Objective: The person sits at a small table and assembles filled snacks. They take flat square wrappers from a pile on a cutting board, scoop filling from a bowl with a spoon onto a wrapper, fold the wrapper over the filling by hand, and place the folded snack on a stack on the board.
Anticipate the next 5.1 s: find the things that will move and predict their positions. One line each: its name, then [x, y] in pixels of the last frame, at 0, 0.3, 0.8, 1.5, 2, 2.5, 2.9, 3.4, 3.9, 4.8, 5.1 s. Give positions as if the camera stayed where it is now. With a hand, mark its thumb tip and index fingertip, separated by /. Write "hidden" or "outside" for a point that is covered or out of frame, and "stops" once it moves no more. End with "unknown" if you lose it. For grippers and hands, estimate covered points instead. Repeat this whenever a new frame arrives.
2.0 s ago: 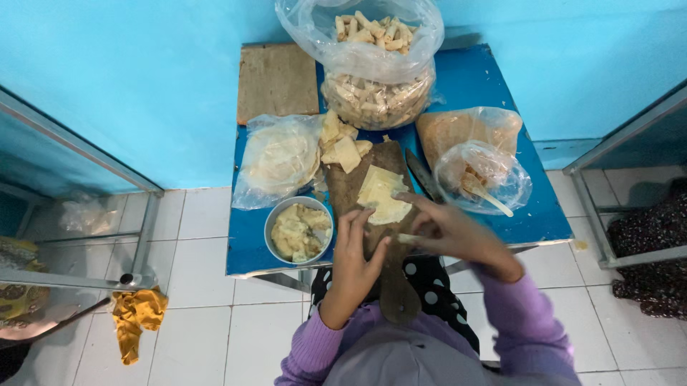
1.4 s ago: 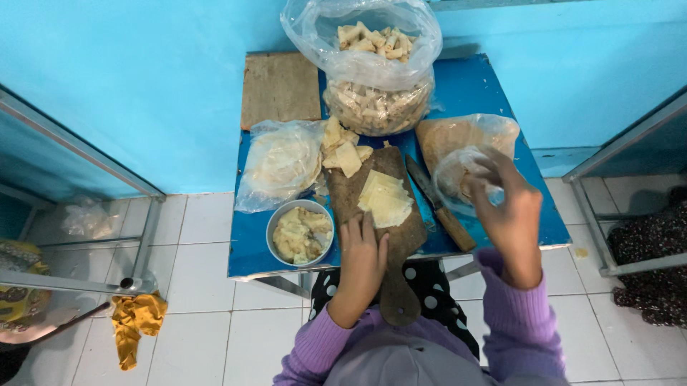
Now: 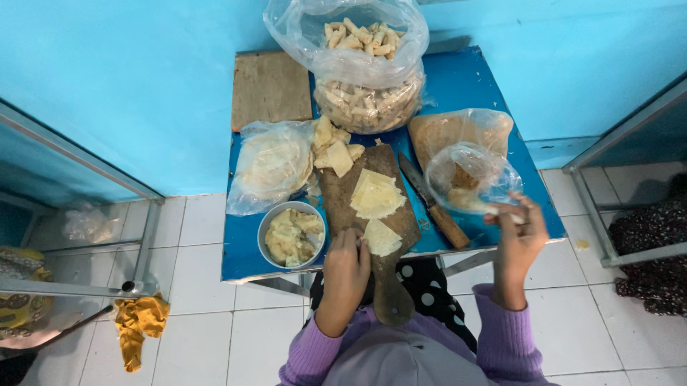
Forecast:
pale plastic spoon: [483, 206] [410, 237] [401, 244] [480, 193] stops
left hand: [364, 242]/[361, 240] [365, 241]/[361, 238] [363, 242]/[361, 234] [373, 250]/[374, 244] [377, 254]/[379, 246] [380, 254]/[378, 242] [380, 254]/[381, 245] [381, 253]/[380, 245] [376, 244]/[376, 240] [374, 237]/[375, 234] [374, 234]/[373, 231]
right hand: [504, 208]/[510, 192] [429, 236]/[431, 219] [423, 259]/[422, 253] [414, 239]/[426, 215] [396, 246]/[405, 221] [390, 249]/[398, 226] [396, 257]/[399, 230] [394, 256]/[391, 232] [390, 241]/[383, 217] [389, 234]/[379, 202] [390, 239]/[377, 214]

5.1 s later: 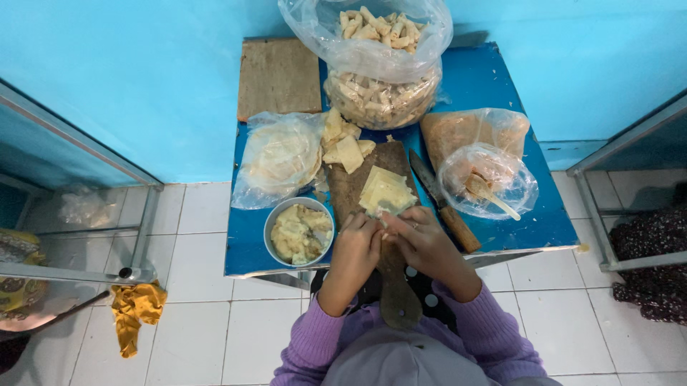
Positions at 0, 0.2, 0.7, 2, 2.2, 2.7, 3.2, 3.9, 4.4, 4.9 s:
pale plastic spoon: [492, 196] [492, 196] [492, 196] [487, 190] [487, 189] [489, 187] [496, 199] [404, 229] [444, 215] [492, 194]
pale yellow pastry wrapper: hidden hidden hidden hidden hidden [384, 190] [384, 218] [380, 228] [384, 229] [386, 228]
left hand: [379, 231]/[378, 229] [378, 230]/[375, 225] [370, 223]/[370, 207] [379, 219]/[365, 199] [377, 216]/[363, 205] [381, 205]/[366, 198] [369, 226]/[361, 212] [362, 234]/[356, 223] [361, 232]/[362, 226] [372, 241]/[374, 232]
right hand: [394, 237]/[384, 212] [392, 238]/[383, 215] [391, 234]/[381, 210] [465, 157]/[487, 114] [492, 195]/[506, 180] [494, 187]/[506, 175] [523, 200]/[534, 188] [419, 229]/[427, 217] [468, 216]/[479, 208] [459, 215]/[482, 195]

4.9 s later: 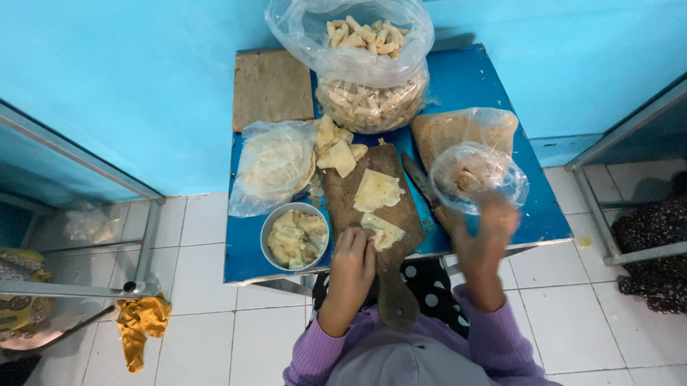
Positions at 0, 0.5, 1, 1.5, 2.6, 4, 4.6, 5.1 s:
pale yellow pastry wrapper: [383, 231] [381, 229] [376, 226] [377, 228] [374, 223] [366, 213] [380, 236] [401, 71]
left hand: [370, 243]/[372, 235] [374, 244]/[375, 235] [375, 244]/[373, 233] [380, 255]/[373, 243] [375, 243]/[374, 233] [363, 226]/[356, 203] [386, 240]/[368, 207] [378, 229]/[362, 201]
right hand: [456, 214]/[477, 194] [399, 236]/[407, 209] [385, 244]/[383, 225] [393, 245]/[385, 226] [388, 237]/[378, 214] [374, 221]/[366, 198] [392, 238]/[381, 207] [447, 113]/[464, 42]

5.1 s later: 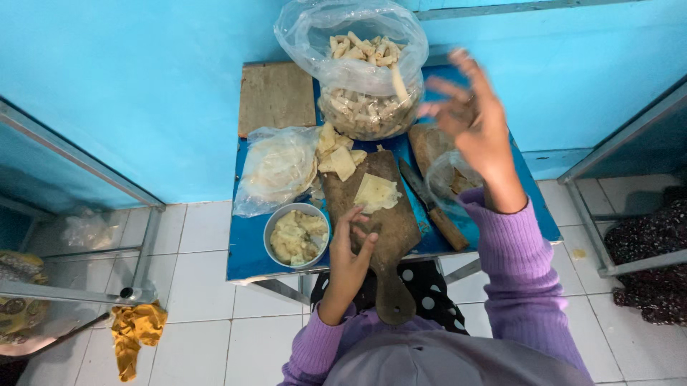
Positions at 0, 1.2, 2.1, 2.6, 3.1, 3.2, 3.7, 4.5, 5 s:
pale plastic spoon: [464, 184] [475, 193] [401, 232] [402, 233] [475, 193] stops
pale yellow pastry wrapper: hidden [378, 205] [376, 238] [378, 237] [382, 236] [382, 236] [380, 235] stops
left hand: [376, 233]/[361, 206] [364, 218]/[363, 215] [358, 247]/[354, 248] [360, 242]/[356, 240] [371, 246]/[365, 240] [371, 246]/[365, 242] [374, 246]/[376, 236] [375, 250]/[374, 241] [376, 255]/[375, 240]
right hand: [442, 122]/[458, 57] [482, 192]/[489, 179] [418, 235]/[423, 219] [421, 247]/[420, 242] [479, 209]/[493, 190] [455, 217]/[469, 198] [398, 238]/[400, 212] [393, 250]/[392, 225] [391, 250]/[388, 231]

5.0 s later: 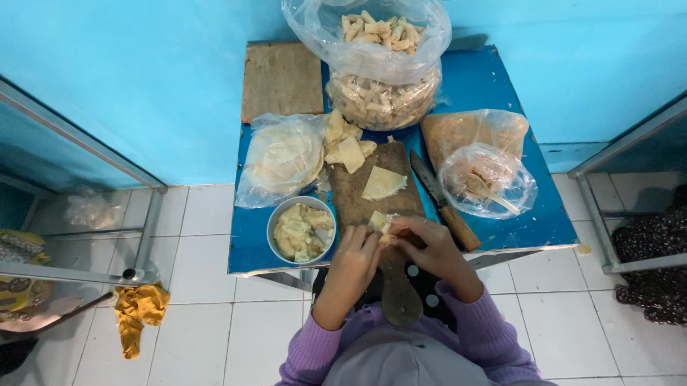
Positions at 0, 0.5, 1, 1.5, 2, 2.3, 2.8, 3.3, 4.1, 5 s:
pale yellow pastry wrapper: [381, 225] [381, 223] [383, 226] [381, 222] [381, 223] [380, 222] [375, 216] [379, 210] hidden hidden
left hand: [380, 248]/[380, 233] [383, 246]/[379, 237] [374, 233]/[374, 223] [377, 241]/[376, 232] [372, 230]/[376, 221] [370, 225]/[374, 219] [369, 231]/[369, 217] [371, 224]/[362, 200] [390, 216]/[376, 198] [378, 177]/[378, 164]
right hand: [396, 243]/[394, 223] [395, 234]/[393, 218] [390, 229]/[386, 205] [392, 235]/[384, 211] [390, 225]/[382, 196] [386, 225]/[379, 203] [381, 221]/[375, 203] [386, 214]/[387, 186] [417, 174]/[406, 139] [492, 195]/[513, 173]

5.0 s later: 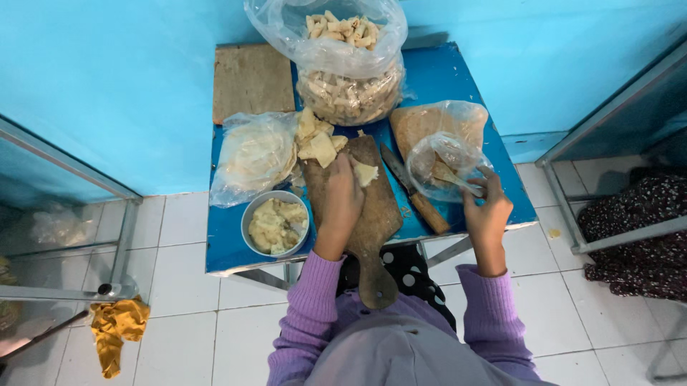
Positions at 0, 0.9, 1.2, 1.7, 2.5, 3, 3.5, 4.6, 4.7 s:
pale plastic spoon: [456, 180] [466, 181] [441, 199] [377, 228] [462, 178] stops
pale yellow pastry wrapper: [364, 173] [361, 224] [361, 227] [360, 227] [363, 227] [361, 226] [356, 223] stops
left hand: [354, 173]/[353, 160] [349, 234]/[342, 207] [346, 237]/[340, 210] [343, 233]/[334, 208] [353, 236]/[351, 230] [356, 239]/[356, 227] [358, 237]/[352, 229] [353, 238]/[354, 233] [353, 235]/[352, 227]
right hand: [463, 184]/[480, 162] [492, 182]/[511, 165] [474, 200]/[487, 182] [402, 229]/[408, 214] [479, 189]/[495, 172] [381, 231]/[391, 197] [367, 235]/[375, 204] [368, 239]/[365, 215] [367, 234]/[366, 214]

